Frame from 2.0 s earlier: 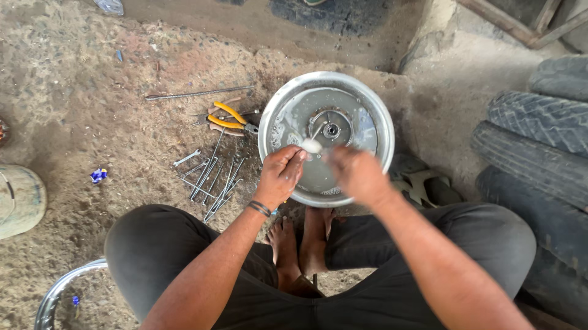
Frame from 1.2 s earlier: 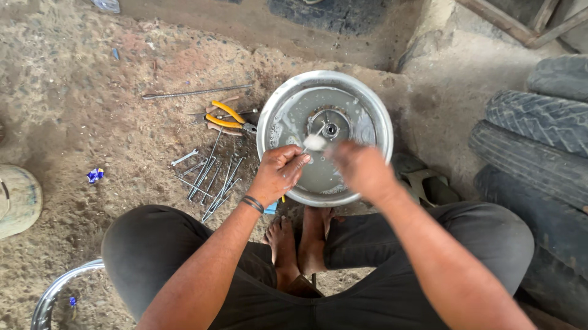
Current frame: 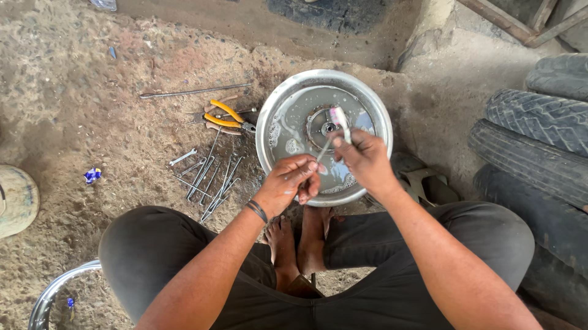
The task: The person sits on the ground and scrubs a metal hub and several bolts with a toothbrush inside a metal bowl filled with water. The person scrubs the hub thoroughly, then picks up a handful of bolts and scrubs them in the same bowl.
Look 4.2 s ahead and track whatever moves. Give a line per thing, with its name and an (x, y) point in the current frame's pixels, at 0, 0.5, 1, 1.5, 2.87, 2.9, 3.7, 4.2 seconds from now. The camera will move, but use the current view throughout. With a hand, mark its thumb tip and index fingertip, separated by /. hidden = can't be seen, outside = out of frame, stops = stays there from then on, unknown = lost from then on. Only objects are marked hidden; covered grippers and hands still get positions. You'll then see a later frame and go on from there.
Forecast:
green and white toothbrush: (348, 139) (356, 159) (360, 160) (359, 157) (333, 154) (329, 160) (326, 160) (319, 163)
thin metal spoke: (322, 153) (316, 158) (324, 160) (326, 156) (305, 154) (302, 154) (303, 147) (298, 147)
left hand: (313, 163)/(321, 173) (316, 162)/(325, 150) (324, 165)/(334, 154) (325, 164)/(337, 151) (302, 156)/(305, 142) (302, 156)/(305, 142) (297, 158)/(296, 167) (293, 157)/(292, 159)
right hand: (337, 144)/(332, 142) (346, 142)/(350, 150) (350, 134)/(359, 151) (349, 132)/(356, 145) (331, 161)/(329, 153) (331, 162)/(329, 153) (336, 161)/(328, 157) (325, 164)/(322, 160)

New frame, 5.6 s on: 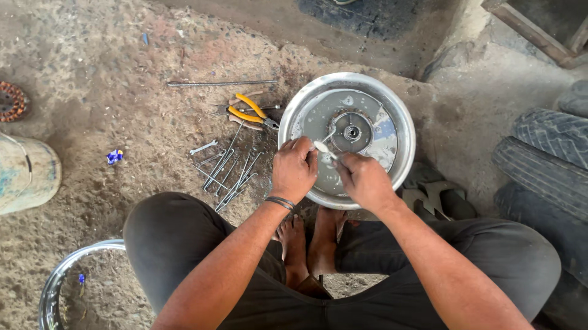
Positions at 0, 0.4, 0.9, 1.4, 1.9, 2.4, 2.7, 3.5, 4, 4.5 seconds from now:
green and white toothbrush: (339, 161) (356, 149) (355, 151) (374, 141) (353, 157) (343, 160) (339, 158) (354, 153) (369, 142) (373, 143)
thin metal spoke: (325, 139) (325, 143) (328, 144) (332, 140) (333, 161) (327, 136) (328, 128) (335, 133) (336, 140) (338, 140)
left hand: (315, 151)/(310, 150) (317, 152)/(317, 153) (321, 154)/(320, 159) (326, 153)/(324, 160) (331, 164)/(329, 165) (333, 152)/(336, 152) (318, 148)/(321, 152) (323, 154)/(327, 159) stops
right hand: (348, 165)/(343, 159) (349, 157)/(350, 152) (351, 158)/(353, 155) (365, 153)/(357, 147) (347, 161)/(353, 156) (333, 163)/(332, 168) (343, 160)/(341, 152) (355, 153)/(355, 156) (364, 152)/(366, 152) (361, 158)/(360, 159)

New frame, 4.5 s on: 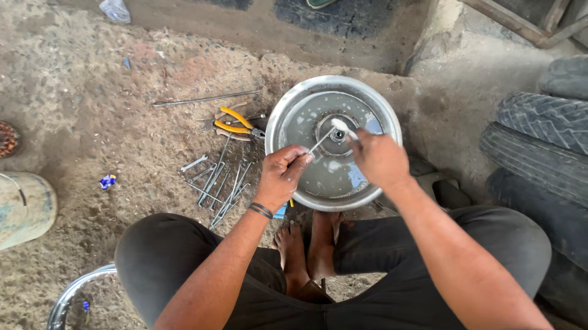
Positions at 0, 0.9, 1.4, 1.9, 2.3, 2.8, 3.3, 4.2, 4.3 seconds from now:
green and white toothbrush: (357, 139) (350, 136) (331, 145) (327, 148) (352, 129) (353, 113) (345, 160) (336, 154) (337, 155)
thin metal spoke: (321, 141) (305, 132) (312, 131) (309, 129) (312, 141) (321, 147) (310, 139) (312, 149) (314, 149)
left hand: (308, 159)/(309, 159) (295, 148)/(302, 154) (298, 149)/(306, 154) (298, 148)/(304, 156) (304, 154)/(310, 160) (308, 158)/(312, 169) (301, 152)/(306, 158) (301, 162)/(317, 142) (301, 163)/(318, 143)
right hand: (347, 156)/(347, 157) (358, 143)/(358, 142) (336, 149)/(334, 144) (336, 146)/(342, 142) (346, 137)/(351, 134) (347, 123)/(340, 127) (348, 163)/(348, 155) (347, 156)/(346, 149) (346, 157)/(347, 153)

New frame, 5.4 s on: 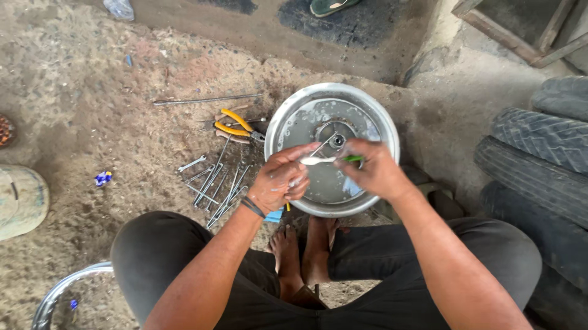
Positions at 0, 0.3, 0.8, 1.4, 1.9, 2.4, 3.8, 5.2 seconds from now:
green and white toothbrush: (338, 159) (340, 152) (372, 120) (336, 164) (356, 171) (339, 170) (362, 148) (360, 145)
thin metal spoke: (317, 150) (299, 155) (309, 149) (311, 151) (303, 149) (320, 147) (321, 153) (324, 145)
left hand: (303, 166)/(319, 143) (294, 165)/(306, 139) (295, 162)/(313, 147) (310, 158)/(318, 159) (305, 166)/(310, 166) (313, 172)/(317, 176) (314, 175)/(306, 176) (310, 164)/(311, 165)
right hand: (347, 162)/(345, 155) (343, 157)/(346, 151) (366, 127)/(370, 121) (332, 178)/(335, 173) (360, 183)/(356, 175) (352, 172)/(345, 162) (356, 147)/(358, 142) (354, 159)/(346, 157)

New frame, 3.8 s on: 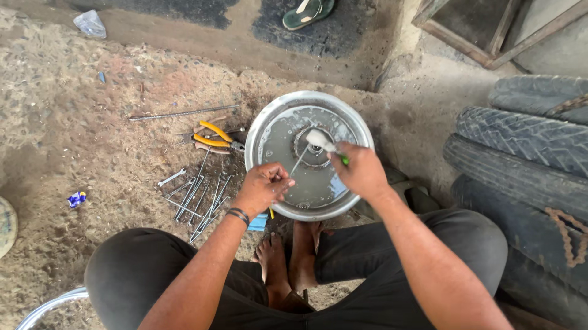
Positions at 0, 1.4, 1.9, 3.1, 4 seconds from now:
green and white toothbrush: (336, 153) (335, 150) (310, 170) (330, 178) (335, 175)
thin metal spoke: (299, 160) (300, 153) (292, 148) (279, 178) (311, 172)
left hand: (293, 182)/(285, 183) (288, 171)/(289, 172) (287, 169)/(293, 172) (274, 172)/(276, 171) (286, 152)/(292, 152)
right hand: (330, 153)/(332, 148) (330, 164)/(323, 163) (316, 170)/(311, 160) (318, 172)/(317, 172) (315, 183)/(320, 182)

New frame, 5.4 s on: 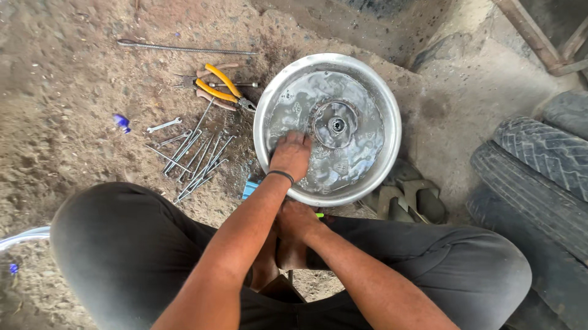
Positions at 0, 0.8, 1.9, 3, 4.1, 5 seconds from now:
green and white toothbrush: (299, 214) (295, 213) (291, 211) (408, 158) (385, 155) (373, 161)
thin metal spoke: hidden hidden (287, 119) (353, 165) (327, 146) (327, 161)
left hand: (301, 153)/(304, 142) (289, 144)/(292, 144) (288, 131)/(288, 132) (320, 171)/(327, 170) (319, 163)/(328, 143) (312, 173)/(334, 144)
right hand: (274, 223)/(274, 207) (276, 217)/(280, 211) (266, 213)/(274, 209) (400, 153)/(394, 140) (381, 162)/(385, 152) (365, 170)/(369, 167)

